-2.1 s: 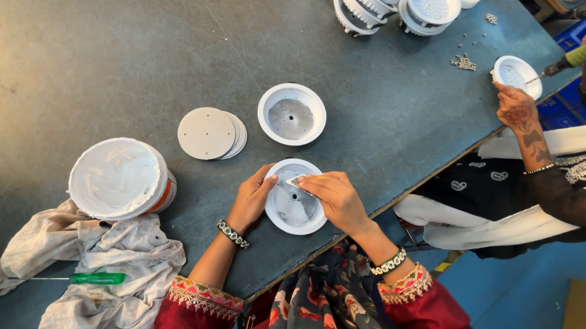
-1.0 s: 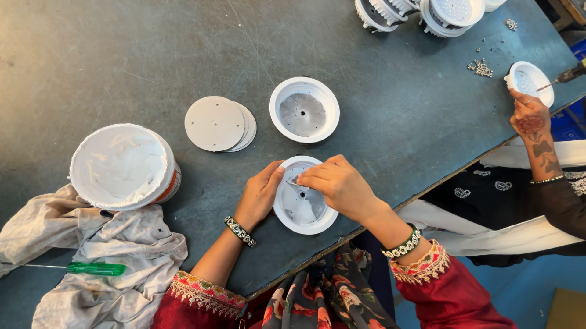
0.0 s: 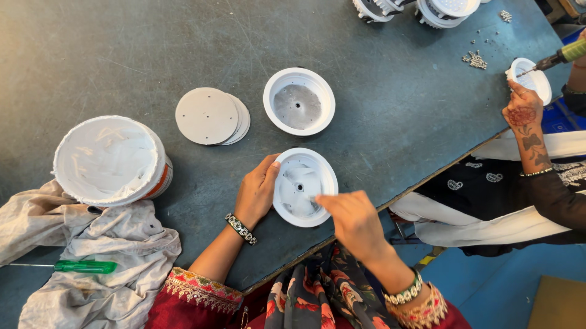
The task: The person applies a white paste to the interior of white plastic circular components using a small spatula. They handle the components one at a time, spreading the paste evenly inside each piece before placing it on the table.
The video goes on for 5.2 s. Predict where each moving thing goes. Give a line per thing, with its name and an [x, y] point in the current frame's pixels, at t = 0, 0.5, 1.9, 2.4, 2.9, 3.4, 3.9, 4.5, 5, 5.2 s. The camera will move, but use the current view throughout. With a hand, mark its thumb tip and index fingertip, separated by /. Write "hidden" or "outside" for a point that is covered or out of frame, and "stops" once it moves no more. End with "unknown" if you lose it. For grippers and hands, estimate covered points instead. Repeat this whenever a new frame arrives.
small flat spatula: [316, 200] [321, 203] [345, 188] [355, 198] [365, 207] [362, 203] [359, 199] [355, 199] stops
white round plastic housing: [303, 187] [308, 186] [324, 204] stops
round LED plate: [206, 116] [206, 116] [206, 116] [227, 113] [261, 150] [249, 148] [259, 158] [260, 157] [262, 154] [245, 120]
stack of round plates: [225, 120] [225, 120] [225, 120] [233, 118] [268, 155] [260, 154] stops
left hand: [276, 162]/[284, 157] [276, 163]/[282, 157] [269, 151]/[254, 131] [249, 120]/[208, 86] [264, 144]/[247, 120] [241, 149]/[216, 126] [244, 171]/[223, 146] [253, 151]/[233, 129] [240, 131]/[243, 128] [214, 112]/[215, 108]
right hand: [332, 208]/[319, 197] [336, 216]/[321, 204] [350, 193]/[346, 183] [363, 204]/[356, 193] [373, 213]/[366, 203] [373, 208]/[365, 198] [372, 201]/[367, 194] [367, 201]/[364, 197] [366, 200]/[362, 196] [364, 199]/[359, 194]

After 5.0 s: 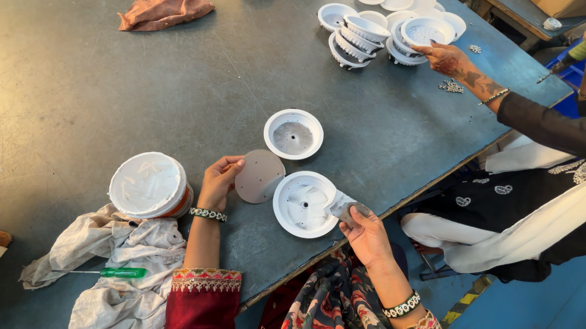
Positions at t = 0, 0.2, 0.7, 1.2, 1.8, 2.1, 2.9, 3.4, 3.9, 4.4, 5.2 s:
small flat spatula: [346, 207] [343, 207] [326, 183] [325, 192] [323, 204] [318, 204] [292, 229] [342, 224] [280, 204] [281, 222] [284, 210]
round LED plate: [259, 176] [243, 151] [286, 179] [297, 193] [300, 213] [291, 210] [275, 215] [257, 196] [251, 208] [259, 205] [264, 205]
left hand: [241, 161]/[245, 160] [220, 149]/[222, 147] [258, 187]/[262, 181] [262, 192]/[303, 183] [261, 189]/[304, 173] [252, 189]/[292, 170] [243, 202]/[261, 175] [227, 175]/[258, 153] [239, 206]/[273, 163] [247, 209]/[270, 164] [243, 195]/[271, 166]
right hand: [356, 208]/[353, 205] [354, 208]/[350, 204] [339, 187]/[333, 179] [338, 193]/[331, 187] [336, 201]/[328, 195] [334, 206]/[328, 191] [314, 250]/[298, 239] [359, 240]/[352, 226] [298, 216]/[289, 205] [299, 232]/[290, 220] [303, 218]/[291, 208]

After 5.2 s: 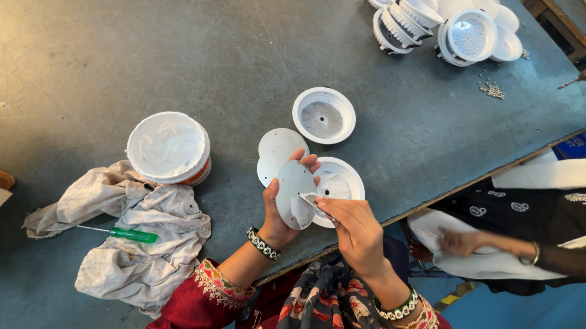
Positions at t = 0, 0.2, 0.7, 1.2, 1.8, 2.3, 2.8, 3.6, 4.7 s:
small flat spatula: [314, 202] [309, 219] [304, 236] [222, 154] hidden hidden [179, 135] [360, 214] [423, 252]
round LED plate: [296, 195] [290, 192] [286, 187] [281, 183] [284, 179] [286, 178] [281, 175] [316, 217] [404, 249]
left hand: [273, 179]/[302, 150] [266, 178]/[290, 148] [262, 173]/[278, 145] [248, 151]/[292, 142] [253, 150]/[296, 143] [251, 150]/[293, 136] [252, 153]/[294, 136] [297, 220]/[329, 163] [417, 283]/[395, 183]
right hand: [333, 214]/[324, 202] [328, 234]/[318, 222] [326, 247]/[317, 236] [262, 161]/[234, 155] [194, 149]/[202, 149] [198, 149]/[205, 150] [185, 131]/[174, 130] [368, 221]/[363, 207] [424, 259]/[426, 241]

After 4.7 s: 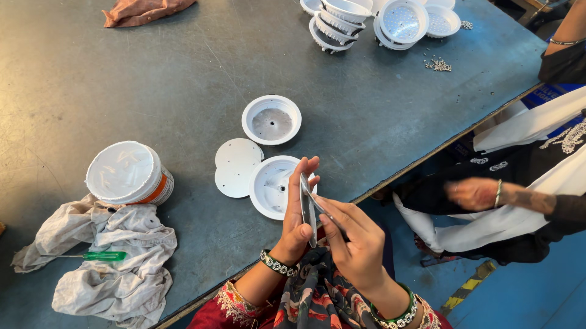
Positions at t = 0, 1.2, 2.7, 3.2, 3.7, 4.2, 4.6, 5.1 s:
small flat spatula: [320, 207] [309, 218] [329, 198] [321, 219] [322, 235] [338, 254] [351, 218] [337, 234]
round LED plate: [308, 209] [304, 207] [318, 220] [318, 222] [320, 209] [312, 201] [331, 215] [326, 205]
left hand: [304, 231]/[304, 157] [281, 206]/[296, 163] [295, 206]/[341, 175] [294, 205]/[338, 176] [289, 186]/[326, 168] [281, 177]/[320, 161] [306, 205]/[346, 167] [304, 193]/[325, 161]
right hand: [324, 214]/[320, 197] [316, 233]/[312, 215] [346, 214]/[340, 201] [340, 233]/[334, 222] [337, 246]/[331, 236] [357, 266]/[352, 256] [366, 228]/[361, 217] [358, 247]/[349, 233]

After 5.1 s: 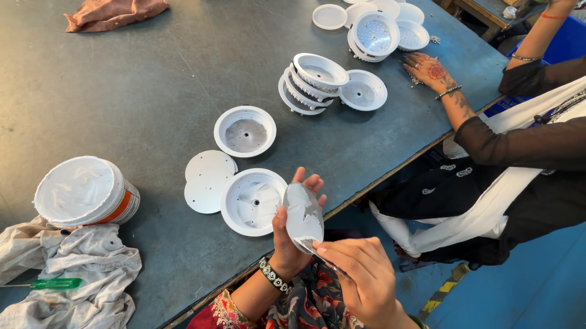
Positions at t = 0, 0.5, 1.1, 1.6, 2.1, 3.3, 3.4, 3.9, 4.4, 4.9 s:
small flat spatula: [314, 248] [321, 256] [328, 212] [334, 223] [312, 231] [326, 241] [332, 245] [311, 247] [321, 238] [338, 212]
round LED plate: [303, 218] [296, 213] [311, 237] [294, 222] [298, 225] [303, 227] [302, 227] [299, 226] [298, 222] [284, 211]
left hand: [280, 206]/[302, 171] [274, 209]/[287, 163] [300, 243]/[315, 180] [264, 201]/[307, 175] [274, 198]/[315, 180] [280, 198]/[321, 187] [279, 196]/[322, 186] [275, 196]/[315, 184] [277, 194]/[315, 182] [268, 197]/[302, 167]
right hand: [336, 261]/[326, 246] [342, 269]/[335, 260] [343, 231]/[339, 218] [354, 239]/[349, 223] [333, 251]/[323, 238] [342, 263]/[327, 245] [349, 260]/[340, 248] [328, 260]/[318, 250] [340, 254]/[330, 243] [356, 224]/[352, 214]

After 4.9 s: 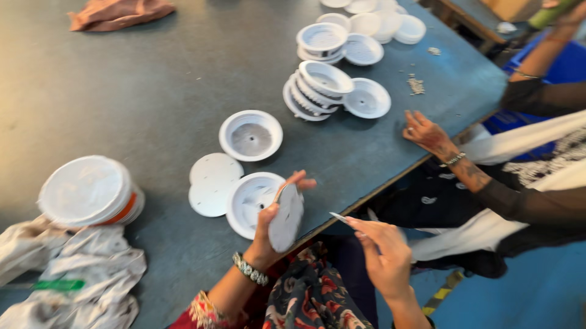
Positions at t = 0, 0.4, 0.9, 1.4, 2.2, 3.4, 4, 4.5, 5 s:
small flat spatula: [342, 218] [338, 227] [336, 229] [342, 210] [350, 225] [444, 253] [384, 219] [288, 187] [27, 189]
round LED plate: [286, 218] [262, 209] [257, 204] [257, 204] [257, 204] [257, 204] [257, 204] [257, 204] hidden
white round plastic housing: [366, 98] [366, 98] [366, 98] [366, 98] [366, 98] [365, 91] [291, 183] [245, 212] [236, 219]
left hand: [271, 205]/[304, 173] [280, 226]/[265, 189] [242, 234]/[237, 212] [67, 318]/[70, 277] [139, 285]/[113, 286] [373, 120]/[375, 98] [293, 220]/[298, 209] [225, 206]/[215, 189] [225, 201]/[223, 195]
right hand: [360, 230]/[355, 220] [354, 237]/[351, 226] [354, 241]/[351, 231] [354, 215]/[352, 207] [361, 230]/[357, 219] [458, 246]/[444, 232] [399, 225]/[398, 219] [301, 191]/[296, 181] [41, 183]/[30, 185]

